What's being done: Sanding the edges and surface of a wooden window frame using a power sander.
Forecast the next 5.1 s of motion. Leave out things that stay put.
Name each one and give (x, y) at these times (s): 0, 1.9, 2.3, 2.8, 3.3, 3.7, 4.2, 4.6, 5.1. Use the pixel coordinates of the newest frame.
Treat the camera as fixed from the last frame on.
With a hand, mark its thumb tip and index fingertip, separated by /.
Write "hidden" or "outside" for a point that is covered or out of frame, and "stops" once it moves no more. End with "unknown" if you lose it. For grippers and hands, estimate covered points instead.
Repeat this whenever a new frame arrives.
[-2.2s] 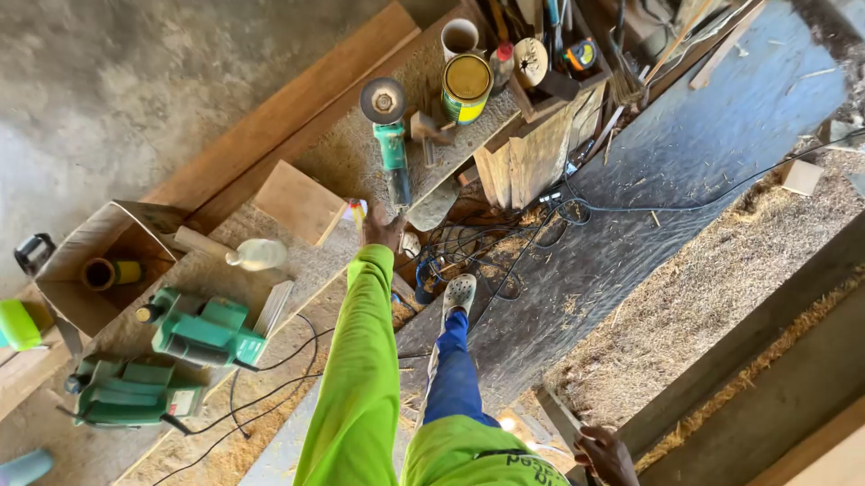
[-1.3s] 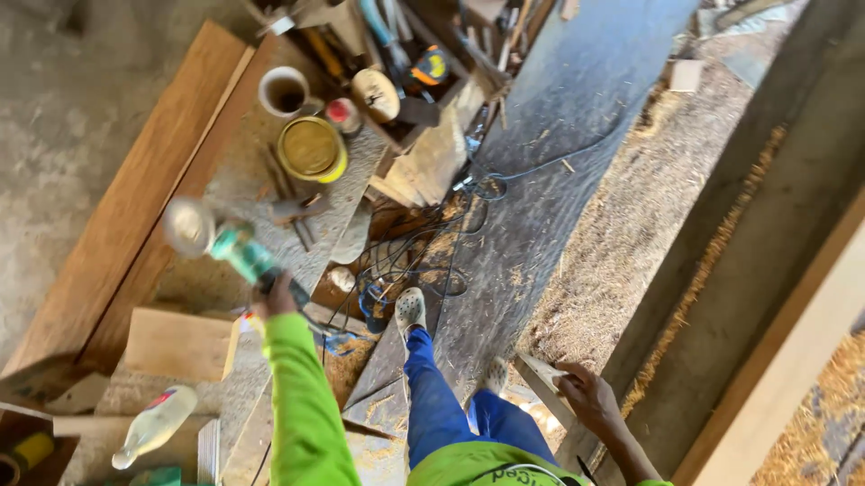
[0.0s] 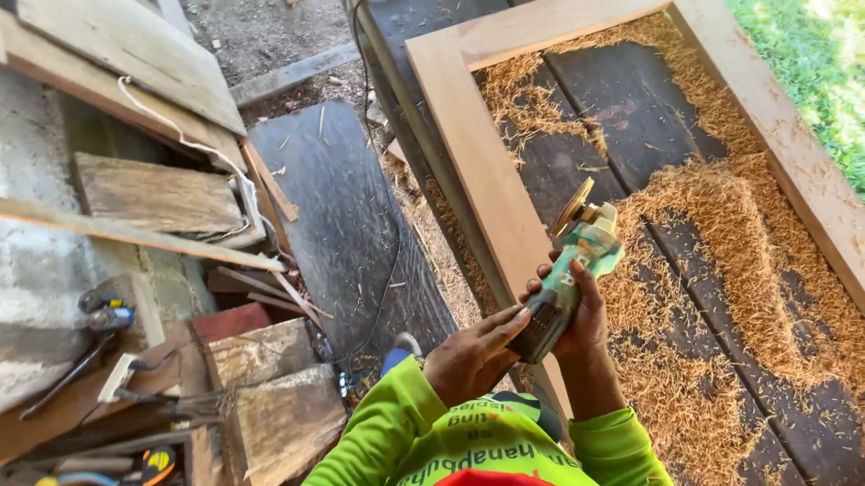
green angle grinder with sanding disc: (573, 270) outside (520, 60) (500, 58) (517, 45) (542, 45) (578, 42) (623, 35) (674, 33)
black power cord: (392, 257) (467, 248) (442, 143) (438, 141) (456, 137) (476, 137) (495, 149) (522, 168) (553, 187)
left hand: (516, 359)/(527, 313) (320, 235)/(323, 243) (365, 66)/(367, 81) (369, 71)/(371, 86) (382, 74)/(384, 88) (398, 79)/(397, 90) (407, 97)/(403, 106) (429, 126)/(423, 131) (455, 157)/(455, 153)
right hand: (578, 262)/(554, 251) (584, 42)/(597, 35) (512, 96)/(523, 88) (495, 94)/(505, 90) (512, 84)/(520, 78) (536, 86)/(547, 81) (570, 82)/(583, 77) (612, 77)/(619, 71) (658, 77)/(664, 77)

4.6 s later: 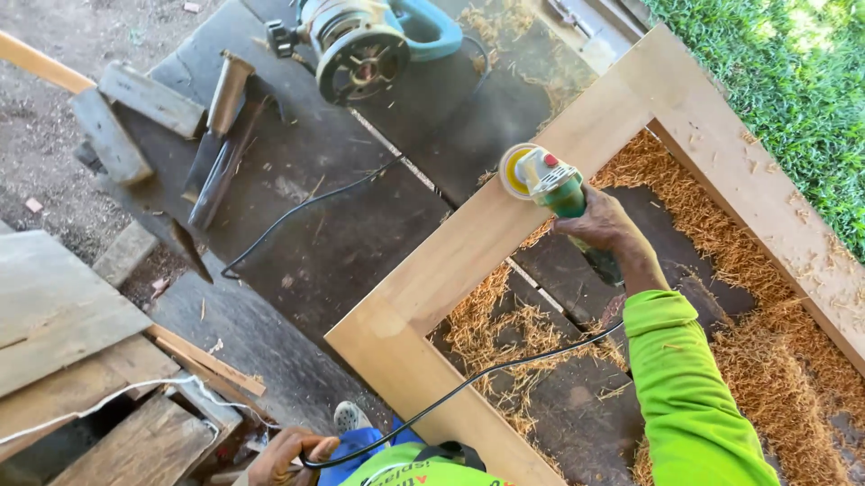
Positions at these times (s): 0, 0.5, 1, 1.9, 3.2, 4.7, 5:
green angle grinder with sanding disc: (561, 194) (630, 157) (669, 130) (673, 152) (448, 325) (418, 312) (370, 336)
black power cord: (470, 381) (526, 348) (548, 335) (545, 353) outside outside outside
left hand: (329, 439)/(324, 441) (380, 435)/(379, 424) (412, 439)/(414, 423) (409, 439)/(415, 421) outside outside outside
right hand: (556, 228)/(564, 194) (620, 190)/(627, 168) (653, 162)/(657, 142) (661, 185)/(665, 166) (452, 363)/(461, 317) (414, 348)/(427, 304) (378, 372)/(389, 329)

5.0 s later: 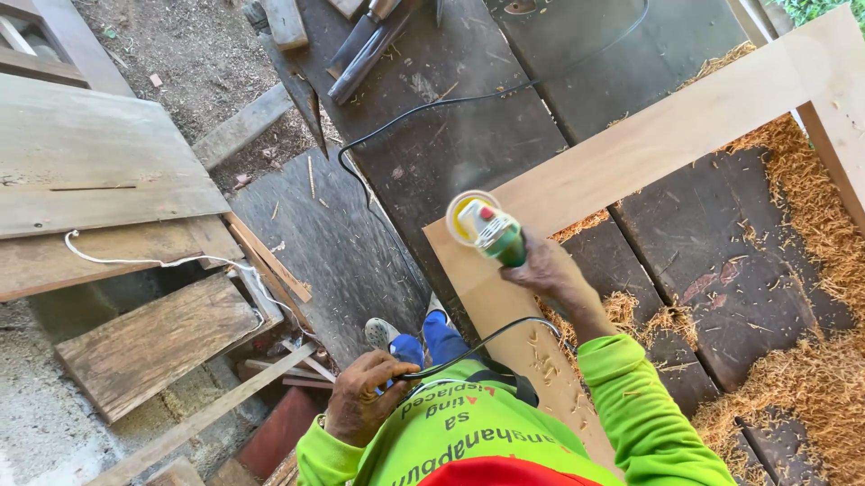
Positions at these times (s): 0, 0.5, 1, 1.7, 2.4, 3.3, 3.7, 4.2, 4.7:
green angle grinder with sanding disc: (501, 239) (494, 248) (559, 242) (623, 258) (521, 331) (531, 348) (547, 385) (568, 428) outside
black power cord: (482, 342) (491, 338) (506, 334) (474, 343) (539, 155) stops
left hand: (407, 384)/(411, 367) (412, 381)/(417, 364) (414, 379)/(421, 363) (350, 395)/(342, 381) (459, 395)/(496, 330) (483, 399)/(496, 367) (500, 431)/(518, 401) (520, 467)/(537, 434) outside/(565, 483)
right hand: (505, 271)/(517, 239) (498, 281)/(505, 246) (551, 276)/(566, 237) (605, 287)/(628, 261) (496, 334)/(522, 337) (507, 349)/(531, 362) (524, 384)/(543, 400) (549, 425)/(568, 438) (582, 484)/outside

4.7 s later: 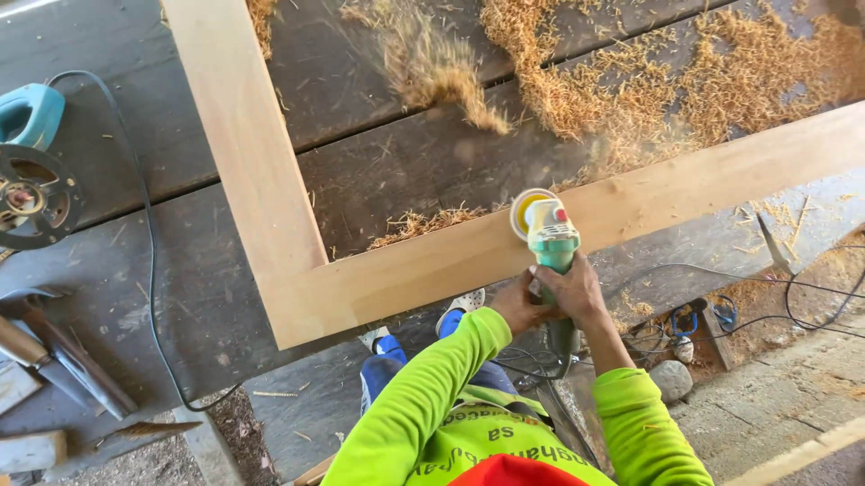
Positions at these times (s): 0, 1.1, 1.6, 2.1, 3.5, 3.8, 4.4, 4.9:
green angle grinder with sanding disc: (553, 247) (352, 336) (373, 329) (430, 309) (409, 300) (353, 318) (403, 305) (469, 283)
left hand: (563, 312)/(543, 274) (400, 398)/(385, 353) (419, 390)/(399, 349) (462, 382)/(448, 329) (460, 361)/(429, 316) (407, 368)/(387, 332) (452, 361)/(430, 324) (512, 350)/(498, 308)
right hand: (535, 270)/(556, 255) (345, 370)/(371, 335) (365, 363)/(390, 324) (422, 339)/(448, 302) (404, 333)/(421, 290) (352, 353)/(368, 311) (400, 338)/(421, 300) (462, 315)/(486, 279)

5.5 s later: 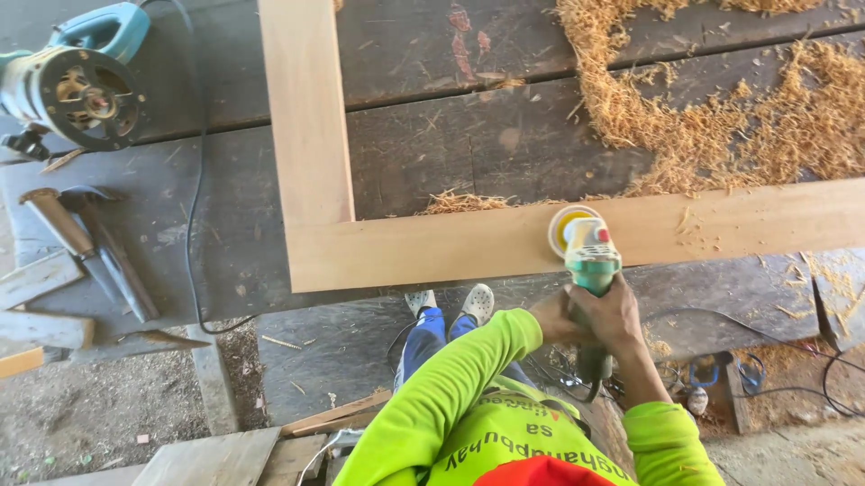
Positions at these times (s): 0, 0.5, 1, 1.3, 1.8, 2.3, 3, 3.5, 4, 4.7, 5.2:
green angle grinder with sanding disc: (592, 266) (461, 278) (329, 291) (313, 293) (346, 284) (410, 271) (432, 271) (379, 274) (316, 285) (395, 285) (455, 285)
left hand: (599, 340)/(596, 293) (498, 359)/(501, 314) (381, 349)/(371, 310) (366, 345)/(361, 313) (398, 343)/(387, 305) (446, 339)/(432, 297) (450, 351)/(449, 306) (401, 349)/(398, 308) (356, 348)/(353, 315) (424, 359)/(416, 310) (468, 369)/(476, 324)
right hand: (570, 290)/(596, 273) (448, 307)/(472, 275) (327, 322)/(349, 288) (311, 326)/(334, 290) (341, 316)/(364, 283) (399, 301)/(425, 270) (415, 298)/(444, 271) (366, 303)/(399, 275) (306, 317)/(336, 283) (382, 314)/(411, 287) (434, 314)/(464, 287)

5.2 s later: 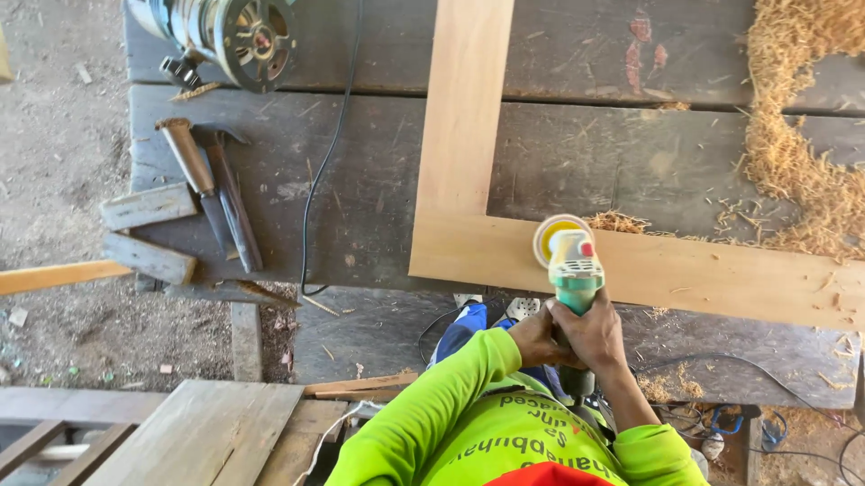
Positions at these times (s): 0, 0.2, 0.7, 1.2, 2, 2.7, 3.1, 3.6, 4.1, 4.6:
green angle grinder with sanding disc: (576, 279) (535, 277) (436, 294) (475, 298) (611, 298) (749, 301) (754, 299) (592, 288) (649, 287) (726, 289)
left hand: (582, 367)/(588, 323) (564, 366)/(558, 307) (495, 357)/(479, 312) (527, 367)/(510, 319) (647, 380)/(637, 326) (772, 386)/(771, 345) (765, 387)/(761, 347) (642, 367)/(623, 319) (698, 371)/(663, 310) (768, 372)/(746, 320)
right hand: (552, 306)/(580, 283) (518, 305)/(545, 276) (436, 325)/(454, 292) (471, 331)/(493, 300) (599, 328)/(625, 300) (737, 325)/(760, 306) (738, 322)/(755, 305) (596, 319)/(611, 291) (651, 320)/(666, 291) (723, 317)/(737, 293)

